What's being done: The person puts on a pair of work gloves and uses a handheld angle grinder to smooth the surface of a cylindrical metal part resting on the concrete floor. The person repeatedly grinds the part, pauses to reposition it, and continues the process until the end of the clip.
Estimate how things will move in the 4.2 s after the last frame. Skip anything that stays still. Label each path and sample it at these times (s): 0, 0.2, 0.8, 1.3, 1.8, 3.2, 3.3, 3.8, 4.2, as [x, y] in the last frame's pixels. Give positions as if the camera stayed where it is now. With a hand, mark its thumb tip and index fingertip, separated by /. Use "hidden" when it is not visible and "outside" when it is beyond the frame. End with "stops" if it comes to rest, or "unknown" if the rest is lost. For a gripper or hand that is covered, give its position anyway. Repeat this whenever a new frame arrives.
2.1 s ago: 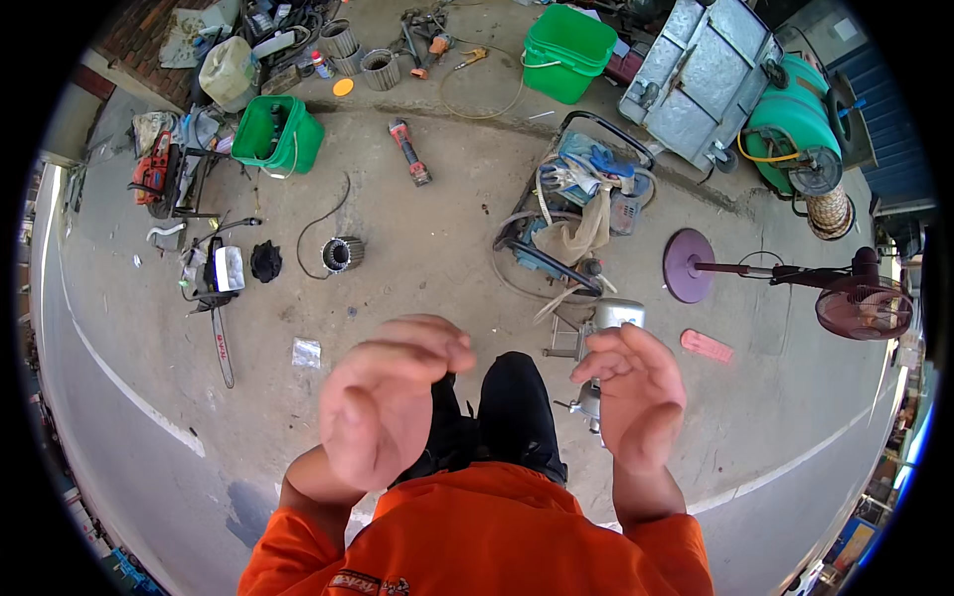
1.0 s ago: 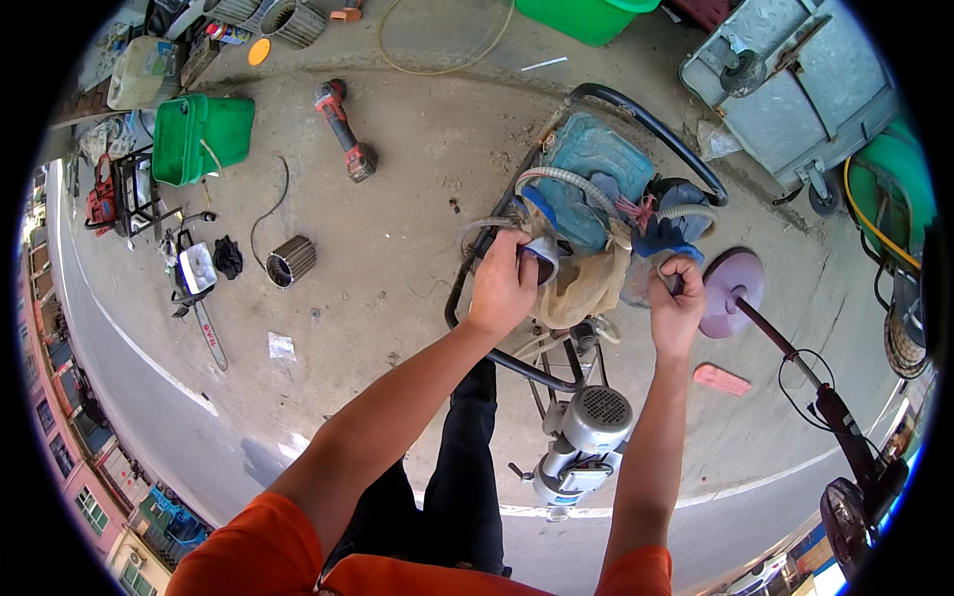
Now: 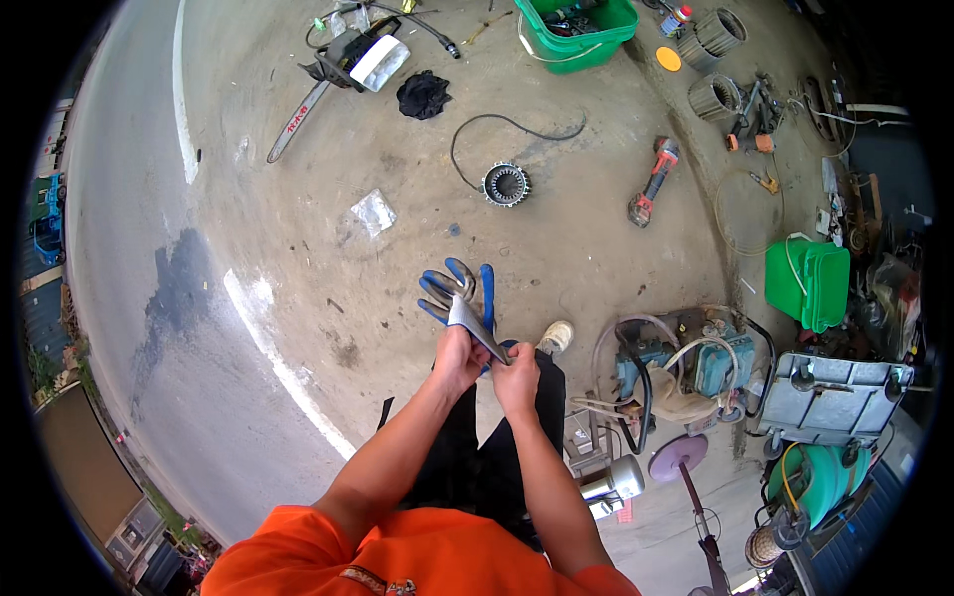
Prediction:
left hand: [467, 308]/[478, 328] [468, 307]/[472, 297] [453, 256]/[468, 248] [491, 246]/[486, 241] [531, 328]/[520, 313] [535, 350]/[524, 345] [538, 343]/[526, 339] [561, 248]/[556, 254] [598, 212]/[591, 219]
right hand: [497, 357]/[510, 353] [481, 341]/[489, 341] [477, 358]/[483, 351] [501, 319]/[518, 318] [539, 313]/[549, 283] [570, 239]/[532, 241] [575, 230]/[537, 229] [659, 194]/[665, 201] [643, 195]/[648, 192]

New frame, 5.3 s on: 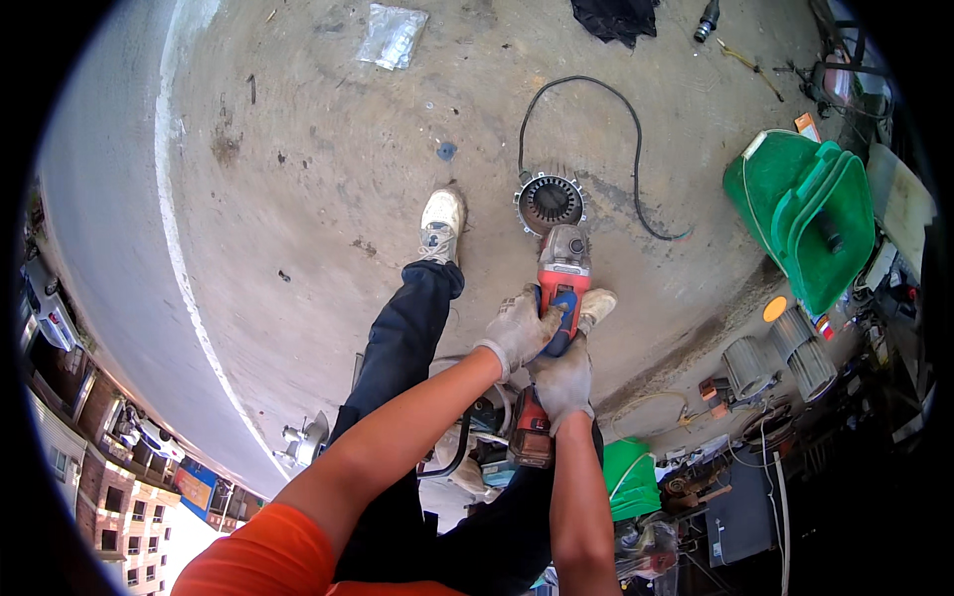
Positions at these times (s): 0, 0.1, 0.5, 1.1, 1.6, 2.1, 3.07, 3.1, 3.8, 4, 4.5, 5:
red cordless angle grinder: [555, 320] [556, 318] [566, 279] [573, 246] [568, 238] [570, 233] [565, 241] [564, 239] [569, 246] [568, 254] [554, 238] [551, 239]
left hand: [558, 300]/[538, 304] [558, 297]/[538, 299] [561, 272]/[560, 265] [588, 245]/[578, 240] [580, 237]/[572, 237] [584, 229]/[577, 232] [580, 237]/[571, 236] [580, 236]/[571, 235] [585, 246]/[568, 245] [587, 259]/[568, 253] [569, 242]/[551, 237] [566, 243]/[548, 235]
right hand: [525, 346]/[559, 331] [529, 348]/[561, 334] [565, 312]/[588, 282] [586, 280]/[598, 254] [583, 270]/[593, 238] [586, 265]/[598, 236] [581, 272]/[592, 248] [581, 271]/[592, 247] [572, 282]/[587, 260] [569, 290]/[586, 270] [545, 273]/[564, 260] [537, 270]/[554, 259]

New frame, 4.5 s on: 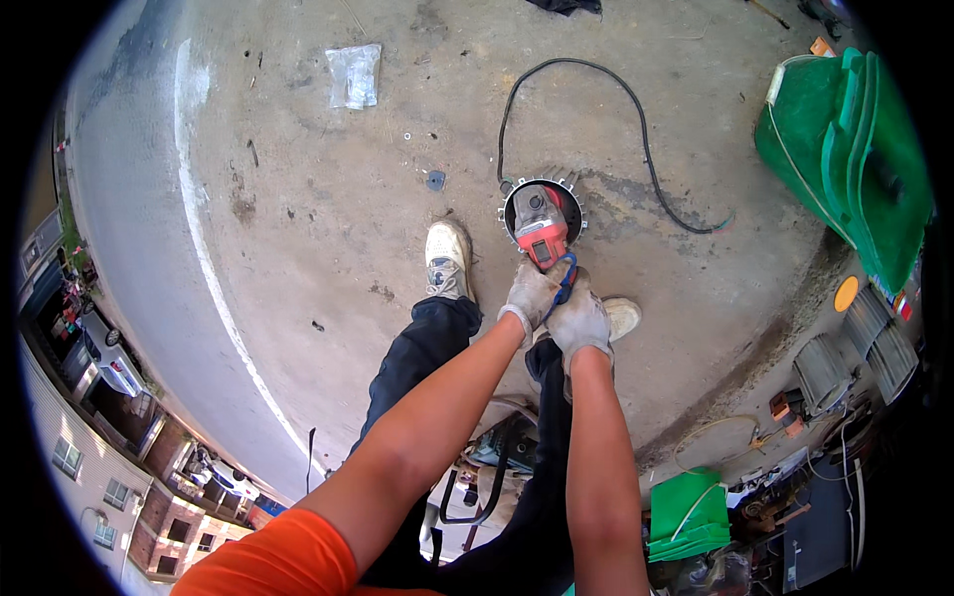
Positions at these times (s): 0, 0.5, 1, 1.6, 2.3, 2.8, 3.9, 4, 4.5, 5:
red cordless angle grinder: [550, 256] [543, 257] [509, 305] [527, 262] [522, 262] [541, 279] [549, 277] [550, 271] [525, 285] [545, 270]
left hand: [570, 256]/[554, 254] [566, 259]/[549, 253] [530, 320]/[512, 298] [550, 270]/[536, 269] [533, 266]/[527, 257] [563, 284]/[535, 279] [568, 281]/[544, 278] [576, 277]/[545, 277] [548, 289]/[522, 273] [568, 277]/[547, 273]
right hand: [549, 298]/[573, 279] [539, 296]/[563, 280] [488, 348]/[524, 324] [512, 297]/[537, 289] [526, 305]/[557, 275] [525, 312]/[540, 289] [533, 306]/[549, 286] [534, 302]/[548, 282] [522, 324]/[544, 295] [539, 311]/[560, 286]

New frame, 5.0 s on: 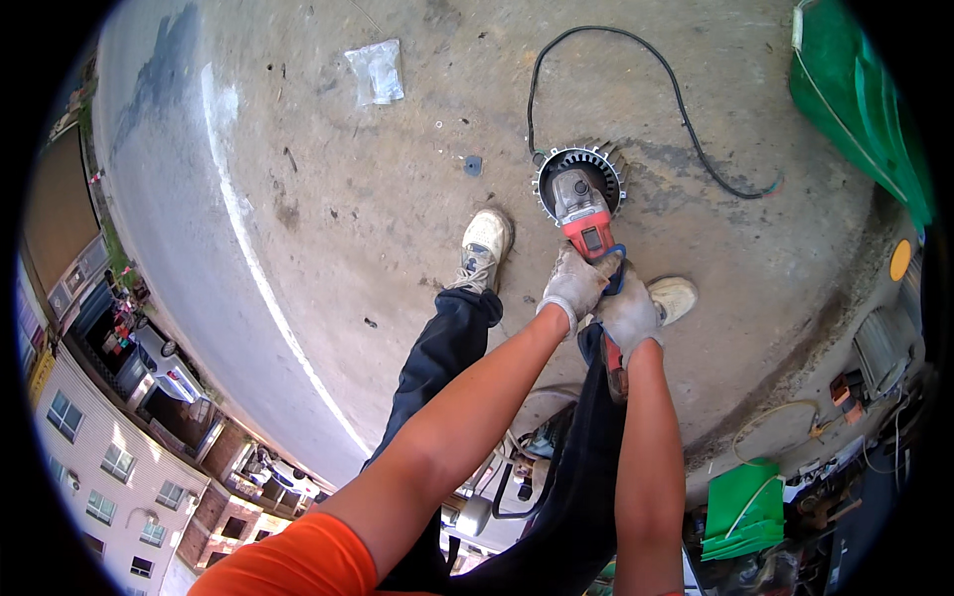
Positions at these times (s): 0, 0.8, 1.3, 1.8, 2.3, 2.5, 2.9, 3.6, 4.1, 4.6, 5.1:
red cordless angle grinder: [595, 249] [604, 244] [596, 242] [620, 252] [670, 304] [703, 318] [695, 350] [626, 320] [586, 232] [592, 220] [597, 210]
finned cylindrical metal motor housing with cable: [580, 182] [580, 182] [580, 182] [580, 182] [580, 182] [580, 182] [575, 176] [569, 166] stops
left hand: [618, 254]/[598, 252] [623, 244]/[607, 244] [618, 240]/[606, 239] [645, 252]/[618, 255] [521, 288]/[522, 286] [531, 219]/[531, 213] [544, 193]/[544, 198] [529, 208]/[541, 213] [601, 239]/[600, 230] [606, 231]/[602, 214] [616, 237]/[605, 196]
right hand: [591, 293]/[612, 266] [592, 281]/[611, 254] [598, 283]/[618, 254] [613, 290]/[625, 264] [642, 336]/[663, 304] [669, 336]/[691, 313] [670, 364]/[687, 345] [604, 355]/[632, 323] [581, 281]/[615, 259] [608, 270]/[629, 238] [628, 251]/[635, 230]

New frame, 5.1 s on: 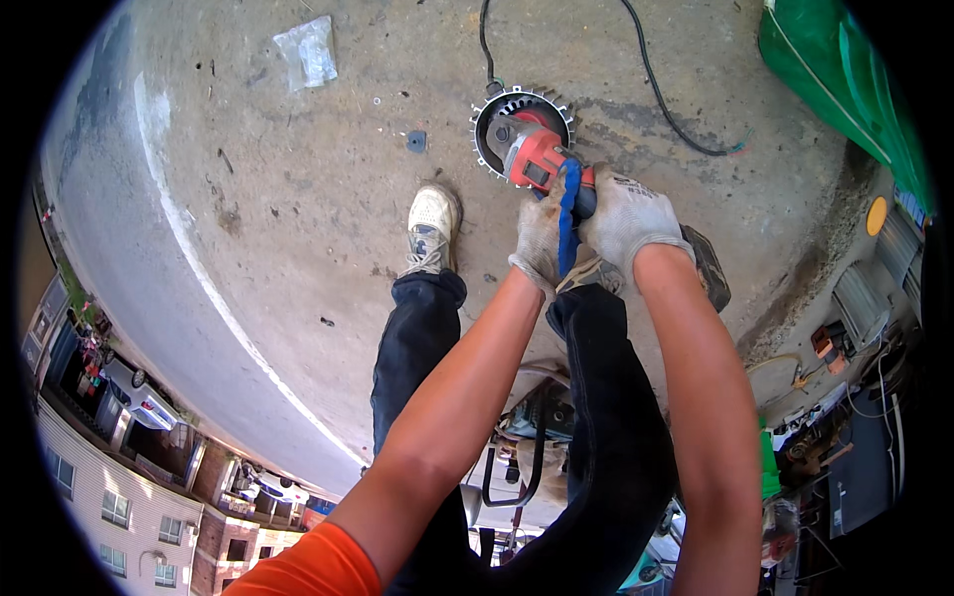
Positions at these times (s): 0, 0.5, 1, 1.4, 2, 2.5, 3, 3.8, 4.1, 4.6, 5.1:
red cordless angle grinder: [560, 176] [561, 171] [563, 173] [554, 184] [615, 340] [511, 363] [494, 332] [477, 214] [476, 205] [469, 237] [472, 213]
finned cylindrical metal motor housing with cable: [522, 130] [522, 130] [522, 130] [522, 130] [522, 130] [519, 143] [512, 150] stops
left hand: [584, 203]/[568, 160] [571, 178]/[566, 156] [587, 201]/[565, 158] [567, 187]/[563, 173] [467, 154]/[448, 146] [492, 141]/[500, 151] [468, 268]/[461, 264] [492, 230]/[486, 217] [483, 247]/[488, 225] [485, 254]/[472, 236] [480, 234]/[481, 220]
right hand: [599, 218]/[604, 194] [602, 208]/[604, 195] [601, 202]/[600, 191] [582, 227]/[598, 193] [585, 357]/[609, 339] [489, 368]/[502, 358] [472, 350]/[501, 333] [477, 257]/[511, 237] [481, 253]/[511, 230] [471, 287]/[505, 253] [473, 263]/[502, 240]

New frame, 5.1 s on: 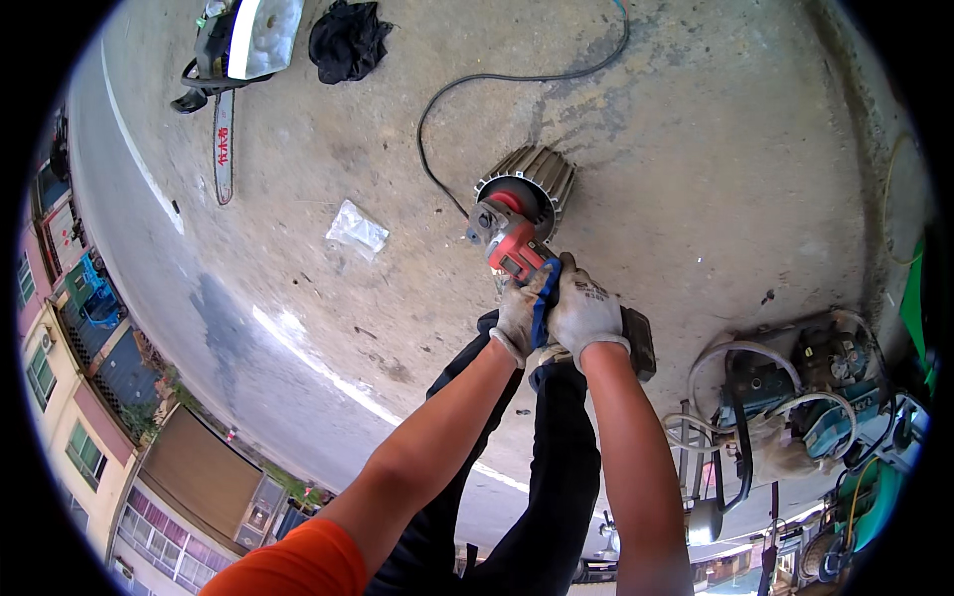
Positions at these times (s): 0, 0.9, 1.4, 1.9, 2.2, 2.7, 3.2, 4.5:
red cordless angle grinder: [531, 261] [528, 328] [645, 400] [673, 434] [657, 406] [633, 404] [645, 403] [531, 302]
finned cylindrical metal motor housing with cable: [525, 191] [525, 191] [525, 191] [525, 191] [529, 192] [573, 172] [589, 175] [547, 224]
left hand: [549, 272]/[549, 259] [554, 337]/[540, 322] [631, 431]/[620, 398] [516, 310]/[507, 295] [503, 201]/[482, 186] [563, 166]/[537, 159] [570, 161]/[534, 151] [550, 311]/[547, 295]
right hand: [556, 299]/[570, 264] [555, 366]/[565, 327] [625, 429]/[644, 401] [654, 452]/[666, 435] [637, 416]/[648, 399] [624, 411]/[628, 390] [636, 409]/[634, 398] [539, 340]/[561, 321]

